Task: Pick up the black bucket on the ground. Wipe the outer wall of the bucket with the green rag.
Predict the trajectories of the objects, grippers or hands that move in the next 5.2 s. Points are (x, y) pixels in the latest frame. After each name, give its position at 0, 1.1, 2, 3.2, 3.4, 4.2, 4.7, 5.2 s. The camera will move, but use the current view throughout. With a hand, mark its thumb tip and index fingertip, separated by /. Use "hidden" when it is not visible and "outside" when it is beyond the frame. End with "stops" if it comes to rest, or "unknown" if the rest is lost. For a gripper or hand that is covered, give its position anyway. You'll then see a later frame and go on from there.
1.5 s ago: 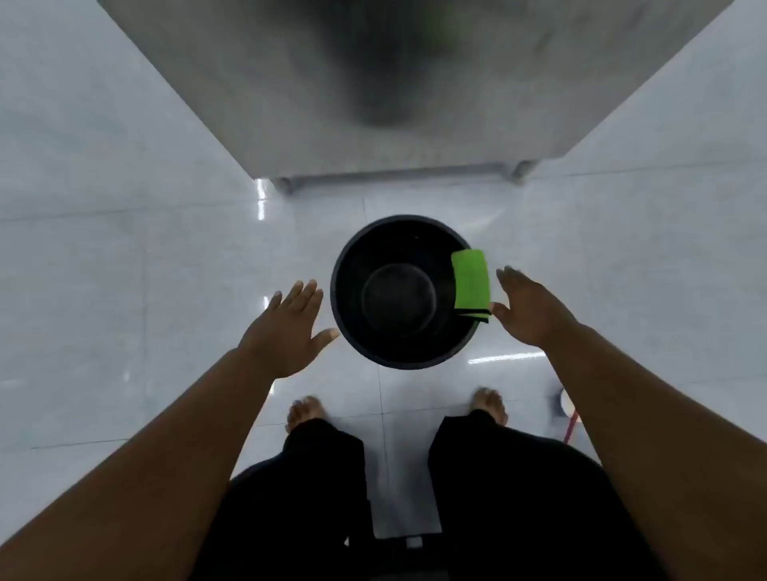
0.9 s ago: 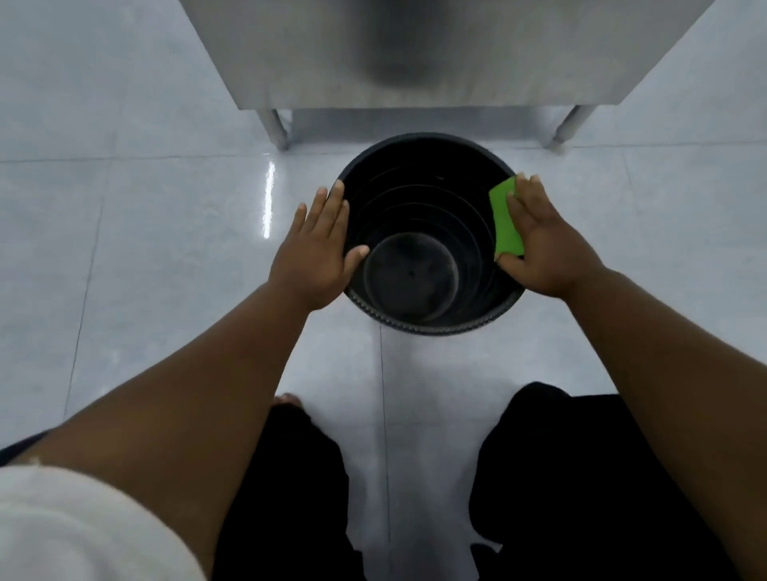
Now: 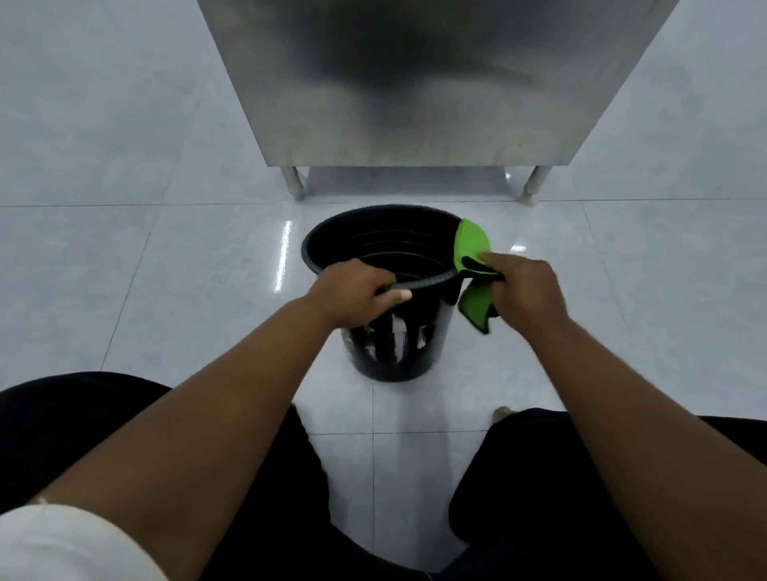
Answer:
black plastic bucket: (393, 300) (383, 274) (375, 269) (354, 271) (346, 286) (355, 291) (363, 285) (356, 287)
green rag with black trim: (476, 270) (400, 307) (393, 290) (364, 292) (395, 279) (413, 253) (336, 321) (417, 280)
left hand: (408, 289)/(382, 299) (393, 205)/(354, 227) (386, 204)/(347, 219) (366, 199)/(326, 228) (353, 207)/(317, 237) (362, 207)/(329, 231) (366, 213)/(330, 241) (353, 203)/(328, 235)
right hand: (499, 281)/(482, 254) (384, 319)/(394, 279) (373, 305)/(389, 264) (349, 320)/(351, 280) (391, 282)/(404, 256) (402, 251)/(415, 230) (316, 345)/(301, 316) (414, 276)/(423, 261)

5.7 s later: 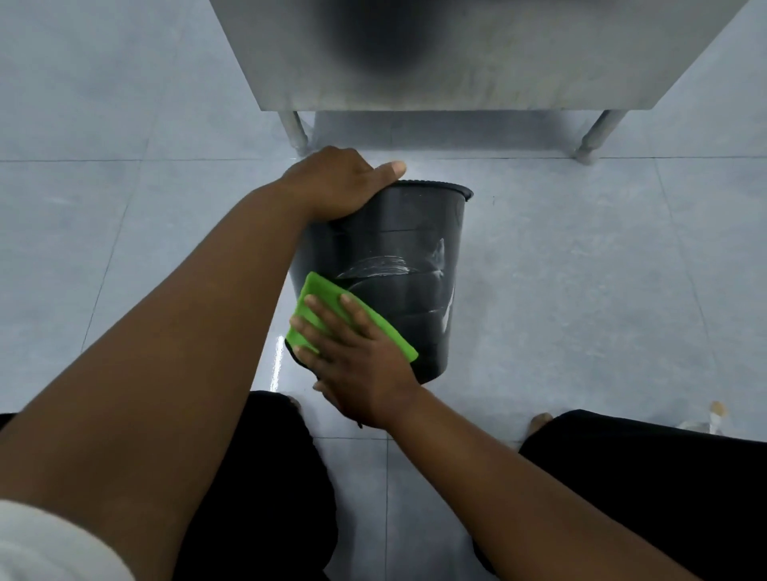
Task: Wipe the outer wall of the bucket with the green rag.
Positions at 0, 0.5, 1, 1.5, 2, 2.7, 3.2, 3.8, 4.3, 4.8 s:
black plastic bucket: (383, 273) (360, 282) (359, 281) (358, 299) (376, 285) (355, 278) (363, 283) (365, 290) (360, 298) (371, 299)
green rag with black trim: (342, 323) (440, 261) (323, 341) (425, 226) (344, 340) (406, 247) (345, 314) (348, 275) (419, 240) (325, 344)
left hand: (401, 158)/(358, 203) (366, 169)/(315, 203) (358, 169)/(320, 218) (374, 177)/(330, 210) (381, 167)/(348, 210) (334, 178)/(325, 216) (390, 169)/(335, 202) (375, 163)/(339, 210) (366, 173)/(351, 215) (379, 171)/(366, 216)
right hand: (320, 379)/(299, 338) (436, 260)/(442, 240) (302, 377)/(287, 355) (403, 229)/(434, 215) (317, 383)/(302, 352) (371, 270)/(400, 211) (319, 360)/(325, 296) (301, 313)/(306, 253) (405, 235)/(427, 203) (299, 381)/(291, 352)

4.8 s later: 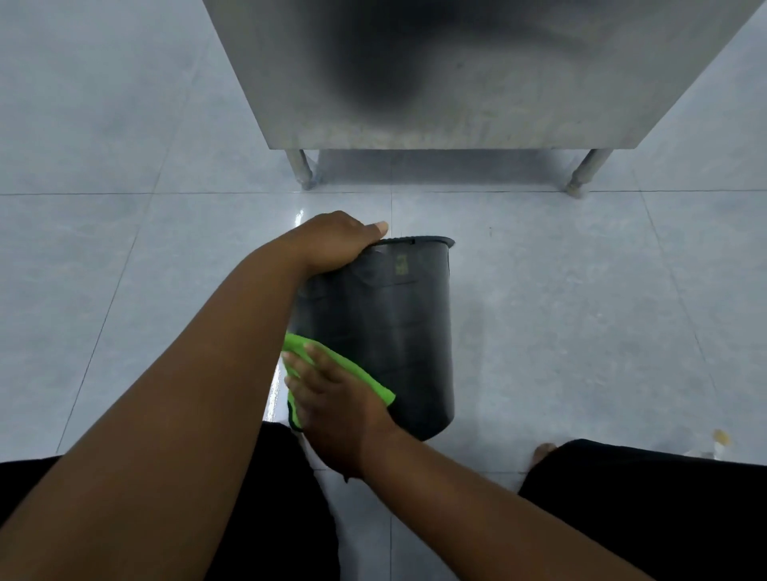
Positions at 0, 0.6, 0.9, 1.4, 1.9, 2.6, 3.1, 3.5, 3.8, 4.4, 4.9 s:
black plastic bucket: (376, 329) (377, 313) (360, 312) (361, 322) (384, 319) (384, 314) (390, 288) (368, 281) (370, 291) (381, 300) (377, 316)
green rag with black trim: (330, 374) (447, 290) (340, 346) (419, 318) (339, 342) (342, 329) (447, 302) (380, 317) (359, 349) (350, 322) (444, 262)
left hand: (385, 209)/(371, 250) (328, 228)/(326, 256) (355, 191)/(350, 247) (364, 215)/(348, 265) (377, 209)/(365, 236) (396, 199)/(377, 228) (362, 198)/(359, 247) (359, 178)/(366, 223) (388, 185)/(351, 224) (402, 195)/(359, 233) (407, 182)/(401, 250)
right hand: (305, 411)/(296, 382) (437, 294)/(458, 260) (321, 398)/(302, 349) (407, 329)/(433, 282) (317, 387)/(297, 342) (310, 370)/(295, 323) (431, 317)/(471, 271) (354, 366)/(367, 297) (347, 392)/(350, 327) (318, 372)/(303, 322) (438, 252)/(456, 230)

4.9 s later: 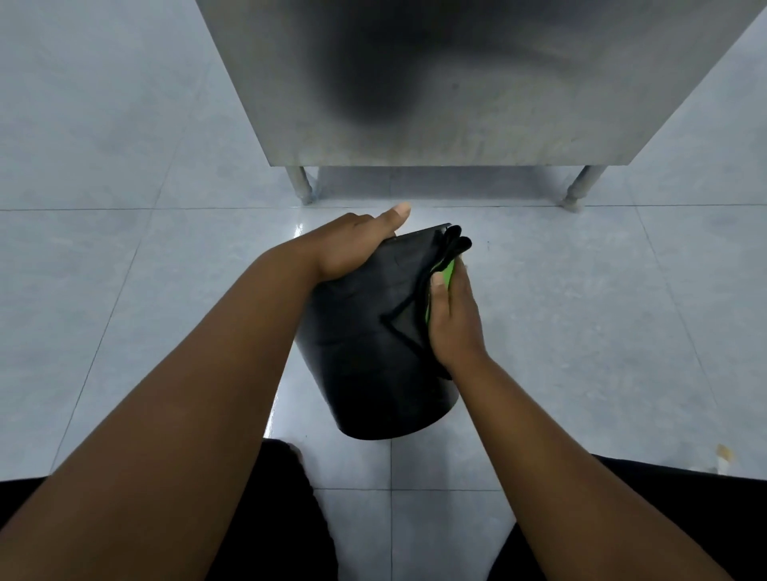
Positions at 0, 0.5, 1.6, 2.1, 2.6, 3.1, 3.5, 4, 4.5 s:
black plastic bucket: (378, 333) (387, 325) (371, 323) (379, 331) (377, 344) (376, 325) (369, 335) (352, 345) (354, 348)
green rag with black trim: (443, 278) (348, 361) (368, 353) (351, 317) (458, 291) (342, 366) (363, 356) (390, 346) (432, 308)
left hand: (406, 202)/(401, 268) (412, 224)/(406, 261) (379, 219)/(341, 254) (386, 218)/(357, 259) (387, 235)/(355, 276) (362, 225)/(338, 252) (375, 220)/(344, 255) (348, 227)/(322, 263) (338, 223)/(321, 253)
right hand: (437, 269)/(455, 247) (321, 406)/(303, 375) (353, 395)/(360, 333) (324, 368)/(323, 311) (453, 279)/(456, 258) (330, 417)/(312, 365) (354, 381)/(348, 331) (430, 328)/(435, 314) (450, 275)/(462, 278)

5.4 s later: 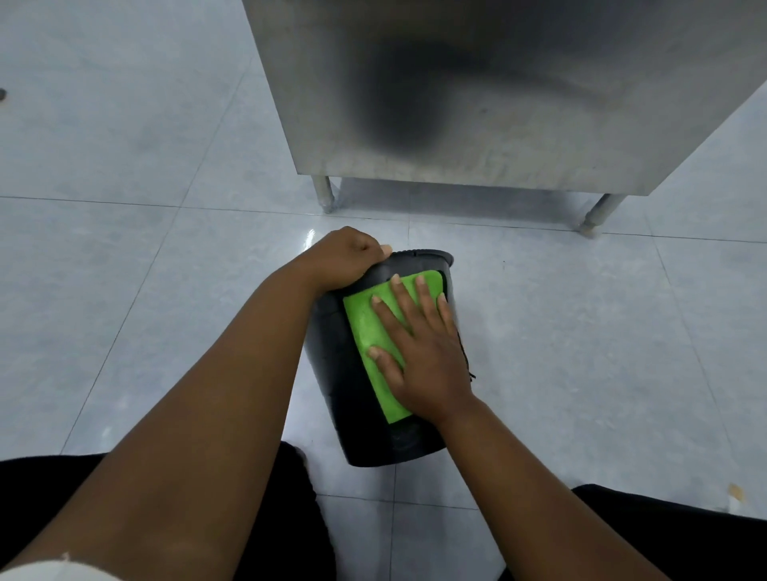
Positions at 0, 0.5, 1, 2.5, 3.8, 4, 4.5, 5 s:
black plastic bucket: (374, 359) (382, 364) (380, 374) (357, 386) (368, 376) (367, 377) (369, 376) (375, 381)
green rag with black trim: (395, 341) (411, 336) (397, 321) (418, 356) (365, 327) (358, 328) (434, 314) (336, 358)
left hand: (386, 247)/(359, 265) (391, 232)/(390, 274) (390, 221)/(394, 279) (381, 265)/(339, 292) (374, 237)/(364, 285) (375, 239)/(363, 282) (357, 244)/(347, 293) (369, 240)/(365, 285)
right hand: (374, 344)/(378, 298) (385, 342)/(395, 288) (352, 327)/(374, 280) (413, 339)/(419, 319) (318, 361)/(323, 302) (340, 348)/(334, 301) (427, 296)/(424, 298) (290, 402)/(284, 349)

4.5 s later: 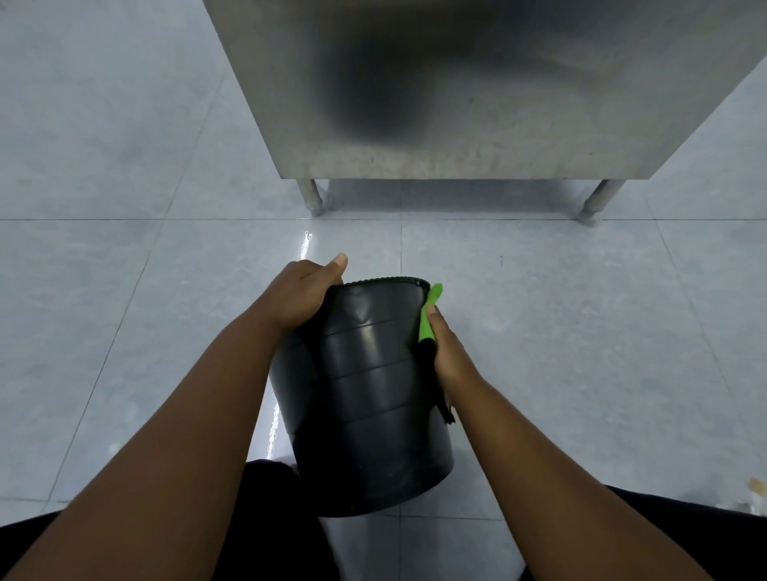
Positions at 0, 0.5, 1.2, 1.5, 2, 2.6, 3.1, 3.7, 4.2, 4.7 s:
black plastic bucket: (362, 395) (370, 398) (355, 403) (365, 404) (341, 408) (345, 409) (392, 384) (393, 403) (387, 402) (393, 406)
green rag with black trim: (429, 321) (327, 376) (409, 321) (335, 385) (417, 405) (397, 425) (466, 345) (369, 369) (387, 335) (356, 384)
left hand: (342, 253)/(333, 308) (354, 249)/(354, 296) (342, 272)/(331, 304) (346, 275)/(338, 314) (338, 280)/(312, 322) (346, 281)/(316, 315) (325, 307)/(331, 333) (376, 272)/(373, 314) (370, 247)/(388, 313) (368, 271)/(364, 323)
right hand: (420, 304)/(419, 304) (281, 426)/(271, 370) (409, 314)/(418, 303) (309, 436)/(290, 395) (405, 411)/(427, 366) (370, 454)/(386, 384) (438, 351)/(464, 309) (344, 408)/(339, 347) (335, 354)/(374, 296) (331, 410)/(314, 362)

